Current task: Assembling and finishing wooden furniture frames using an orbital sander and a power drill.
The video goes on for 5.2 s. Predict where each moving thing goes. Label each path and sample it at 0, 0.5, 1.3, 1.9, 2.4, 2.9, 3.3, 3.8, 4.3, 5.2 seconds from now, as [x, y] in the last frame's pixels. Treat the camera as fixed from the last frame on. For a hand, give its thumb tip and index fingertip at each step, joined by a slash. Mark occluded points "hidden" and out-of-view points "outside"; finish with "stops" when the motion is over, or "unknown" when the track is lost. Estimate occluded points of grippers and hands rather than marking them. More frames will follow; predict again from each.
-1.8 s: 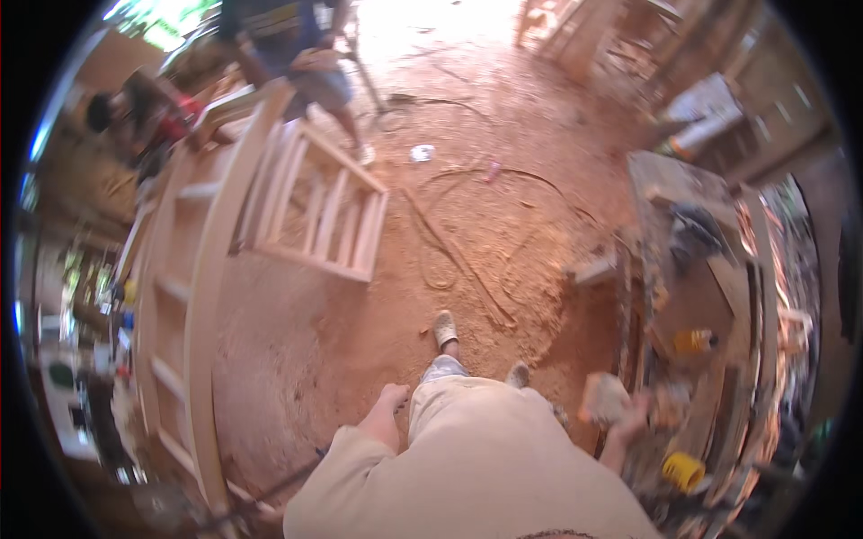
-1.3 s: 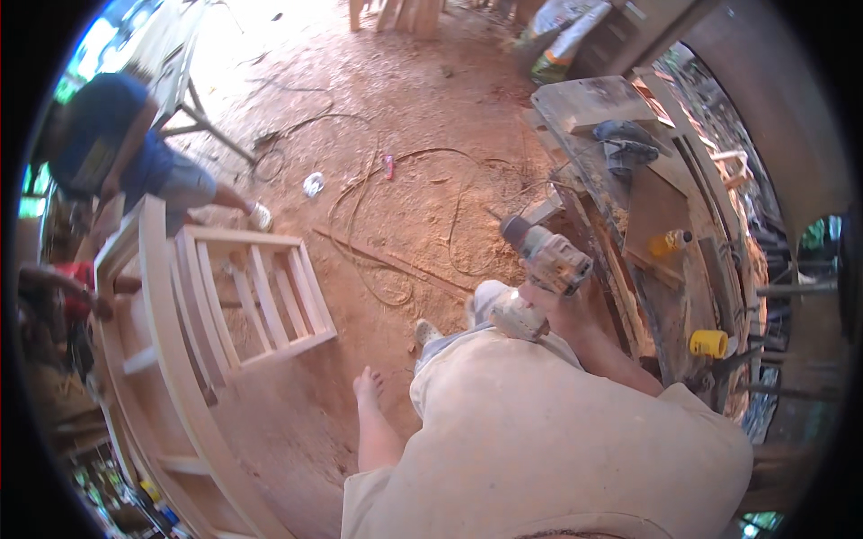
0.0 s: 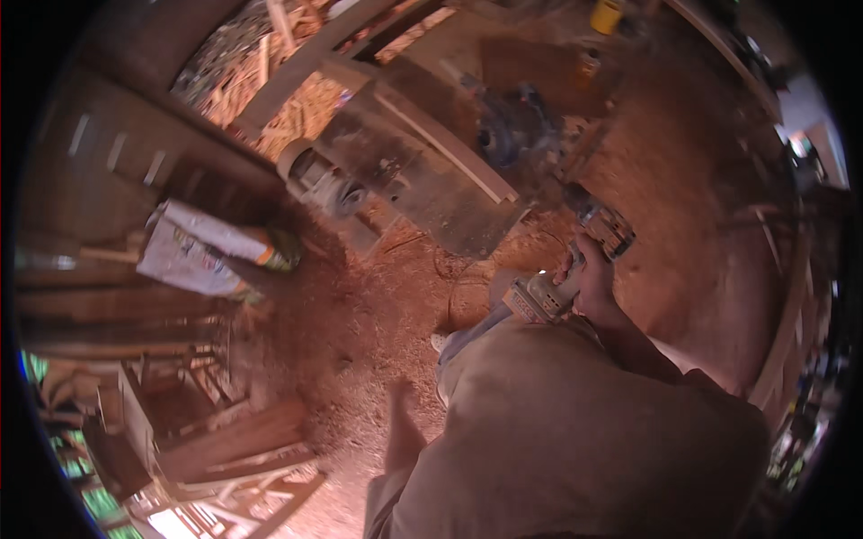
cordless power drill: [601, 226] [586, 288] [504, 370] [504, 377] [519, 392] [489, 387] [475, 392] [435, 405] [384, 407] [376, 398]
blue electric blower: [512, 125] [512, 125] [513, 133] [471, 146] [484, 155] [490, 154] [512, 134] [512, 134] [546, 126] [499, 187]
left hand: [403, 371]/[407, 370] [353, 197]/[356, 203] [501, 64]/[512, 80] [435, 44]/[464, 67] [437, 61]/[461, 79] [452, 83]/[470, 106] [476, 80]/[487, 95] [480, 153]/[490, 138] [535, 131]/[526, 125] [521, 137]/[514, 157]
right hand: [577, 232]/[566, 230] [555, 281]/[562, 278] [476, 333]/[494, 344] [485, 342]/[498, 350] [500, 361]/[507, 364] [472, 350]/[484, 359] [466, 359]/[469, 361] [434, 367]/[442, 375] [394, 375]/[399, 380] [386, 367]/[387, 372]

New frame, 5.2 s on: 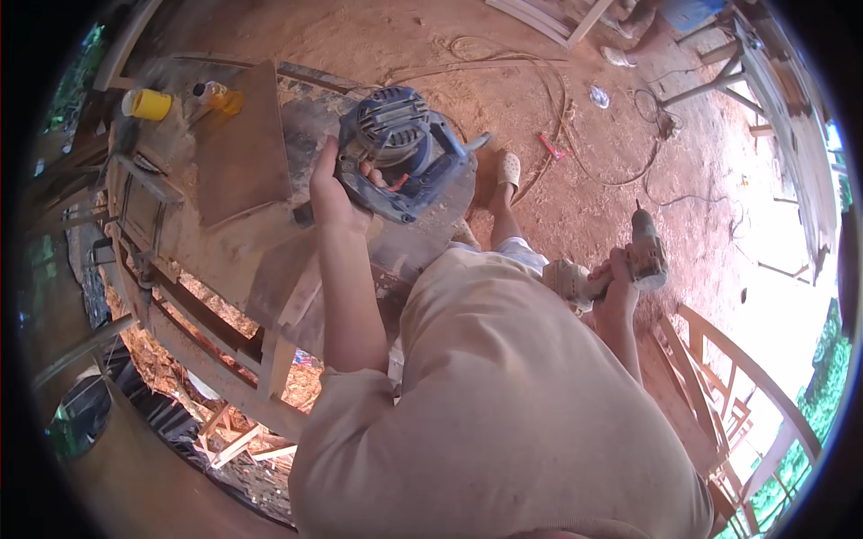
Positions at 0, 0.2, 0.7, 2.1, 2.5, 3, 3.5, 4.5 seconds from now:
cordless power drill: [646, 255] [642, 241] [638, 229] [520, 255] [516, 248] [561, 224] [604, 174] [564, 186]
blue electric blower: [395, 151] [400, 159] [400, 173] [355, 180] [290, 216] [291, 242] [482, 168] [387, 184]
left hand: [329, 134]/[358, 137] [319, 159]/[357, 153] [314, 176]/[363, 164] [294, 188]/[324, 186] [245, 239]/[272, 238] [249, 298]/[277, 271] [483, 195]/[484, 201] [356, 206]/[375, 195]
right hand: [614, 249]/[616, 247] [606, 239]/[609, 234] [599, 233]/[604, 225] [520, 278]/[516, 241] [513, 277]/[514, 251] [561, 249]/[561, 232] [601, 197]/[600, 181] [562, 225]/[553, 194]

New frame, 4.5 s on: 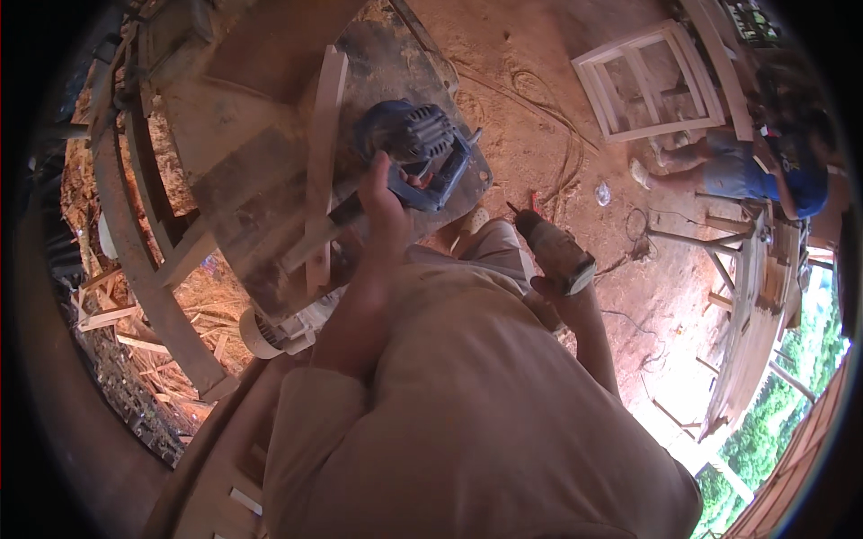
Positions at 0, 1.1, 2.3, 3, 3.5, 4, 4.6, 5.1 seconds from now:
cordless power drill: [556, 251] [506, 253] [462, 268] [465, 255] [464, 253] [478, 243] [483, 212] [474, 194]
blue electric blower: [409, 152] [403, 162] [412, 164] [401, 152] [397, 147] [396, 150] [385, 136] [385, 136]
left hand: [373, 153]/[393, 154] [336, 181]/[327, 193] [422, 210]/[417, 188] [420, 201]/[415, 179] [415, 191]/[413, 180] [414, 190]/[409, 172] [426, 202]/[429, 203] [413, 192]/[412, 191]
right hand: [535, 281]/[542, 251] [494, 278]/[499, 249] [466, 282]/[472, 263] [465, 266]/[469, 251] [465, 270]/[470, 246] [470, 268]/[479, 244] [476, 237]/[484, 211] [471, 230]/[476, 192]

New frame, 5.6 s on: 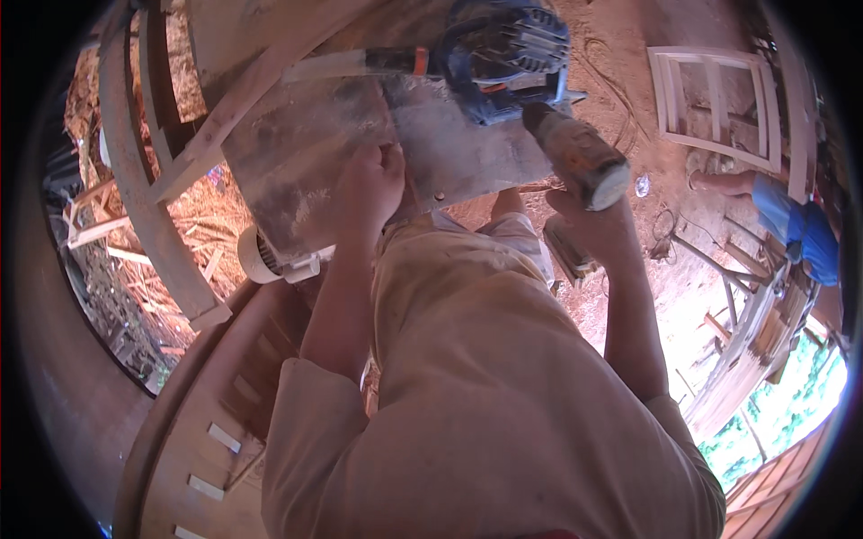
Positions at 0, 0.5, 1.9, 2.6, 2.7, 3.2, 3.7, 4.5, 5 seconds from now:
cordless power drill: [577, 155] [575, 158] [580, 140] [572, 158] [564, 164] [581, 195] [566, 185] [588, 175] [589, 164]
left hand: [395, 145]/[386, 150] [452, 125]/[436, 100] [505, 85]/[498, 77] [509, 104]/[505, 107] [511, 98]/[505, 93] [495, 95]/[493, 99] [503, 94]/[502, 92] [408, 134]/[405, 127] [477, 64]/[470, 56]
right hand: [551, 196]/[566, 161] [558, 193]/[569, 155] [561, 187]/[570, 162] [549, 195]/[563, 164] [556, 206]/[565, 169] [555, 220]/[569, 192] [545, 209]/[554, 170] [562, 201]/[578, 169] [559, 194]/[575, 151]

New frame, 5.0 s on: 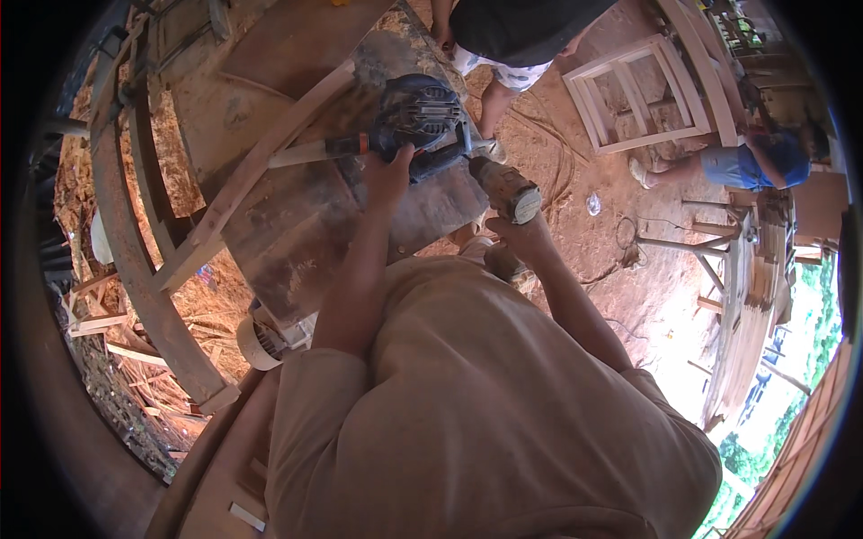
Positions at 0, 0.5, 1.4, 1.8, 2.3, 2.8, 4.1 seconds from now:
cordless power drill: [506, 189] [504, 184] [508, 190] [518, 201] [530, 217] [523, 180] [515, 138]
left hand: [406, 139]/[401, 134] [406, 144]/[402, 138] [425, 165]/[422, 176] [460, 149]/[464, 153] [457, 165]/[460, 168] [365, 205]/[357, 203] [415, 147]/[409, 138]
right hand: [489, 219]/[493, 183] [489, 221]/[497, 193] [500, 222]/[505, 196] [507, 233]/[511, 197] [514, 251]/[525, 217] [508, 213]/[511, 188] [505, 177]/[508, 164]

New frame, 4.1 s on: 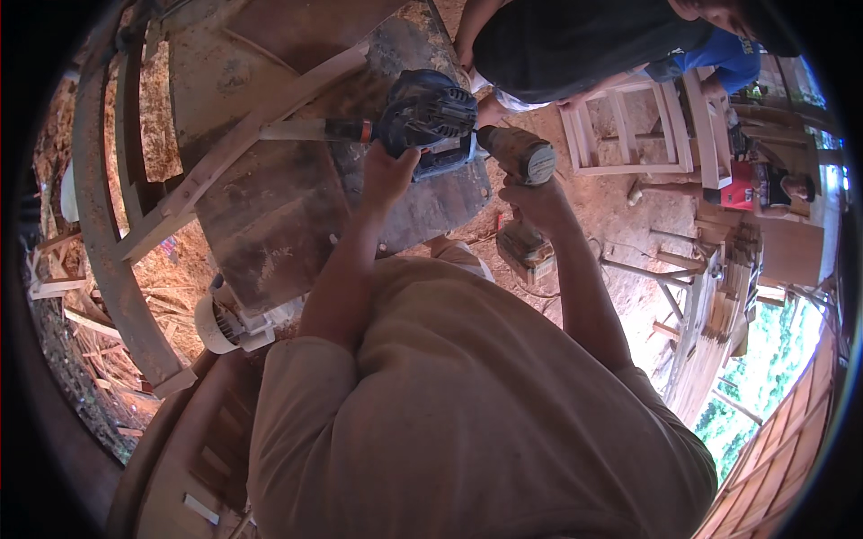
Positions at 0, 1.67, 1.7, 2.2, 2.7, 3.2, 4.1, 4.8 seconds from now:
cordless power drill: [519, 154] [478, 157] [477, 153] [461, 134] [450, 123] [450, 116] [509, 178] [507, 201]
blue electric blower: [425, 121] [418, 120] [418, 120] [418, 120] [409, 111] [411, 110] [418, 120] [419, 121]
left hand: [415, 145]/[410, 134] [395, 183]/[392, 183] [404, 195]/[399, 190] [419, 193]/[417, 189] [400, 138]/[384, 129] [414, 127]/[395, 127] [398, 117]/[389, 104] [381, 121]/[364, 109]
right hand: [503, 190]/[507, 177] [467, 196]/[470, 165] [463, 192]/[466, 161] [445, 176]/[450, 167] [442, 168]/[452, 159] [446, 163]/[457, 149] [482, 211]/[493, 174] [468, 210]/[474, 199]

